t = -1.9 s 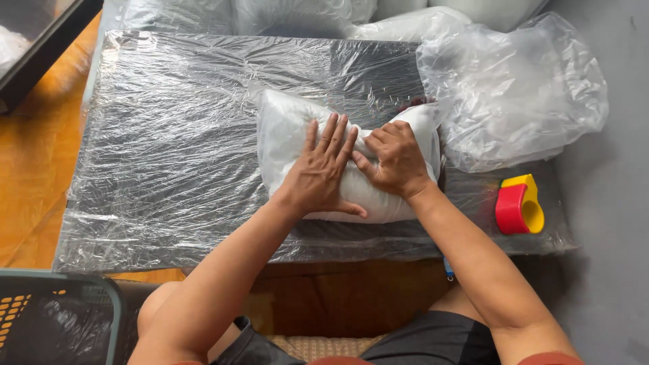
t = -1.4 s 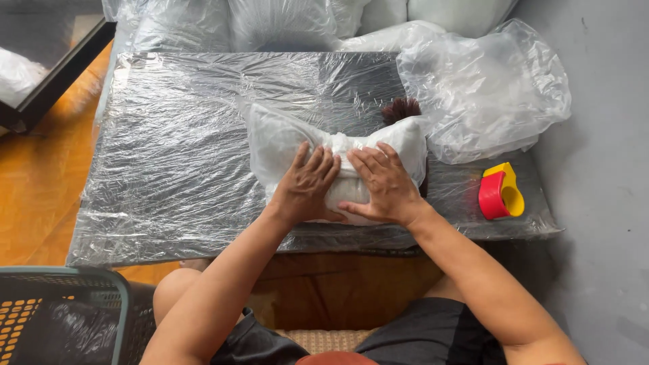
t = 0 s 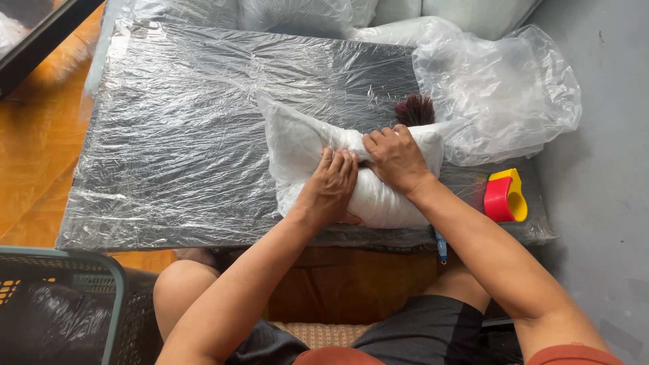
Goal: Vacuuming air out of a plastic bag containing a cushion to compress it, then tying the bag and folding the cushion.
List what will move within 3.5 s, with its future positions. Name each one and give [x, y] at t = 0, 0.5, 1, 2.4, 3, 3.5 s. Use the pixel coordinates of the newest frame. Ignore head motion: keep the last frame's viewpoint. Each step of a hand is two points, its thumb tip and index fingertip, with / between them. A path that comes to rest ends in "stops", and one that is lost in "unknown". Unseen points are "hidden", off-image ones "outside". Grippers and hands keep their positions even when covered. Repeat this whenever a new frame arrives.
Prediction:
white cushion in a clear plastic bag: [357, 174] [359, 179] [355, 184] [368, 169] [363, 173] [377, 170]
left hand: [355, 225]/[353, 155] [358, 212]/[348, 162] [376, 194]/[371, 119] [361, 201]/[360, 163] [364, 206]/[368, 162] [378, 220]/[382, 165]
right hand: [363, 160]/[366, 140] [361, 225]/[371, 149] [363, 223]/[372, 164] [371, 199]/[386, 159] [372, 198]/[387, 161] [400, 182]/[399, 159]

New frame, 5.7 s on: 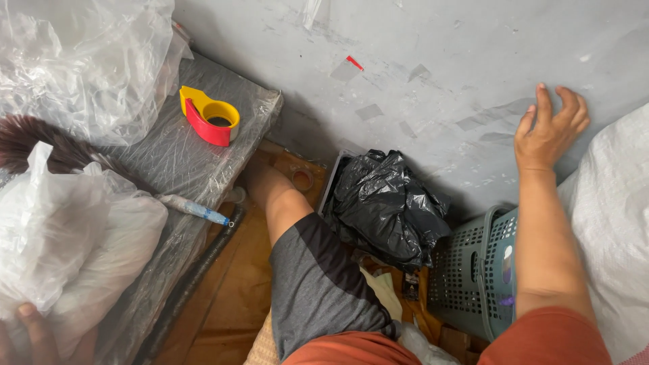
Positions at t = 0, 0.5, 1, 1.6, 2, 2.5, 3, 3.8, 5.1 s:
white cushion in a clear plastic bag: hidden hidden [65, 254] [63, 254] [63, 252] [58, 256] [43, 293] [24, 310] outside
strip of clear tape: [512, 107] [512, 107] [512, 107] [512, 107] [512, 107] [432, 124] [361, 138] outside outside
right hand: [534, 111]/[538, 87] [520, 106]/[528, 99] [521, 117]/[522, 116] [507, 133]/[512, 121] [510, 127]/[505, 112] [492, 135]/[496, 132] [396, 144]/[404, 139] outside [31, 309]/[50, 302]

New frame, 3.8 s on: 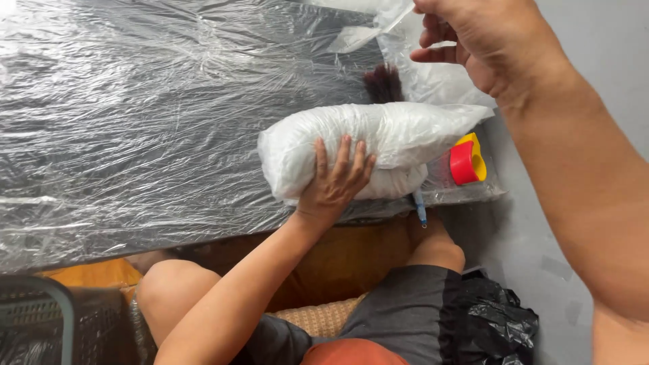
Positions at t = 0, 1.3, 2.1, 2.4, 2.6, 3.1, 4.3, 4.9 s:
strip of clear tape: [373, 27] [393, 136] [385, 148] [385, 149] [384, 150] [383, 150] [380, 154] [380, 155]
right hand: [418, 0]/[424, 4] [407, 161]/[405, 166] [398, 180]/[396, 181] [400, 182]/[395, 179] [399, 184]/[395, 180] [397, 186]/[392, 179] [395, 191]/[390, 186] [395, 195]/[390, 190]

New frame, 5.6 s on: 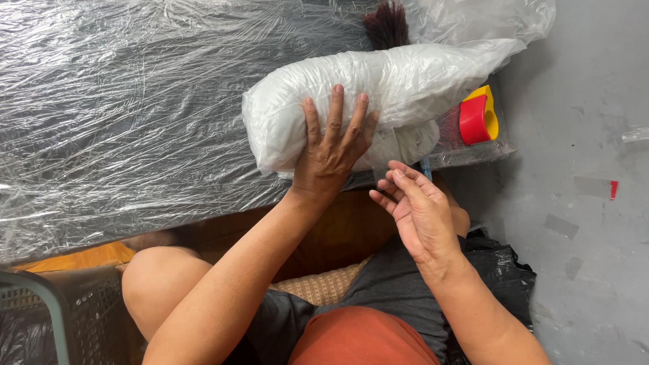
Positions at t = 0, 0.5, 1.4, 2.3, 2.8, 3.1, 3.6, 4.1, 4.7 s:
right hand: [399, 173]/[394, 163] [400, 176]/[402, 162] [444, 66]/[448, 51] [319, 34]/[346, 27] [363, 20]/outside [414, 125]/[425, 114] [391, 123]/[375, 98] [388, 116]/[369, 96] [404, 156]/[410, 144]

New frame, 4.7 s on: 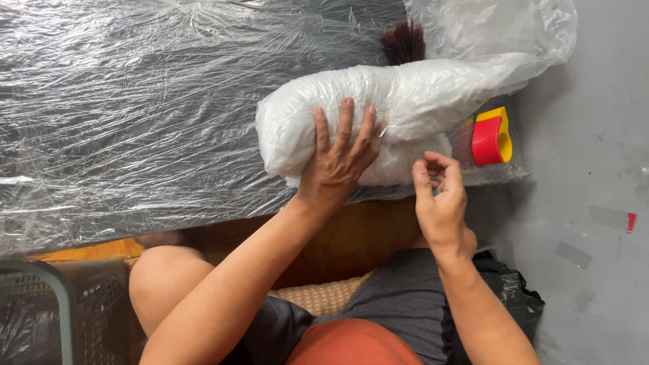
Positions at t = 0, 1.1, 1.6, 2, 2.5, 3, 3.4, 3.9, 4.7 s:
strip of clear tape: [386, 128] [393, 138] [398, 136] [394, 138] [391, 141] [396, 140] stops
left hand: [361, 145]/[379, 121] [357, 150]/[382, 123] [361, 150]/[377, 125] [350, 170]/[375, 127] [358, 148]/[375, 128] [368, 163]/[369, 133] [369, 162]/[368, 135] [369, 164]/[364, 139] [352, 178]/[368, 132]
right hand: [417, 167]/[425, 155] [395, 180]/[389, 178] [389, 182]/[385, 178] [386, 180]/[383, 175] [392, 186]/[386, 179] [395, 185]/[389, 179] [389, 189]/[384, 184] [385, 190]/[380, 184] [382, 184]/[375, 182]

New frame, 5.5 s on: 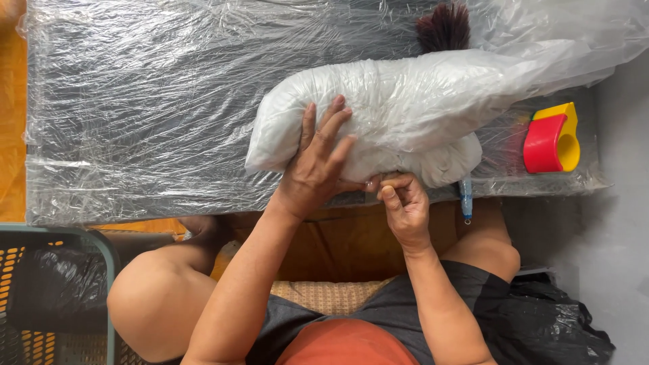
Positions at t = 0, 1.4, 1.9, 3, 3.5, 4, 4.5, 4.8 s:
white cushion in a clear plastic bag: [379, 120] [379, 112] [379, 111] [375, 114] [372, 115] [370, 118] [363, 119] [357, 114]
left hand: [377, 184]/[354, 133] [354, 162]/[376, 101] [358, 164]/[373, 100] [364, 177]/[369, 99] [355, 177]/[366, 98] [357, 176]/[357, 99] [348, 167]/[354, 97] [337, 173]/[348, 96]
right hand: [387, 191]/[383, 189] [381, 178]/[379, 182] [375, 174]/[383, 176] [379, 176]/[393, 194] [393, 169]/[407, 171] [384, 117]/[364, 85] [382, 110]/[372, 73] [361, 187]/[375, 85]

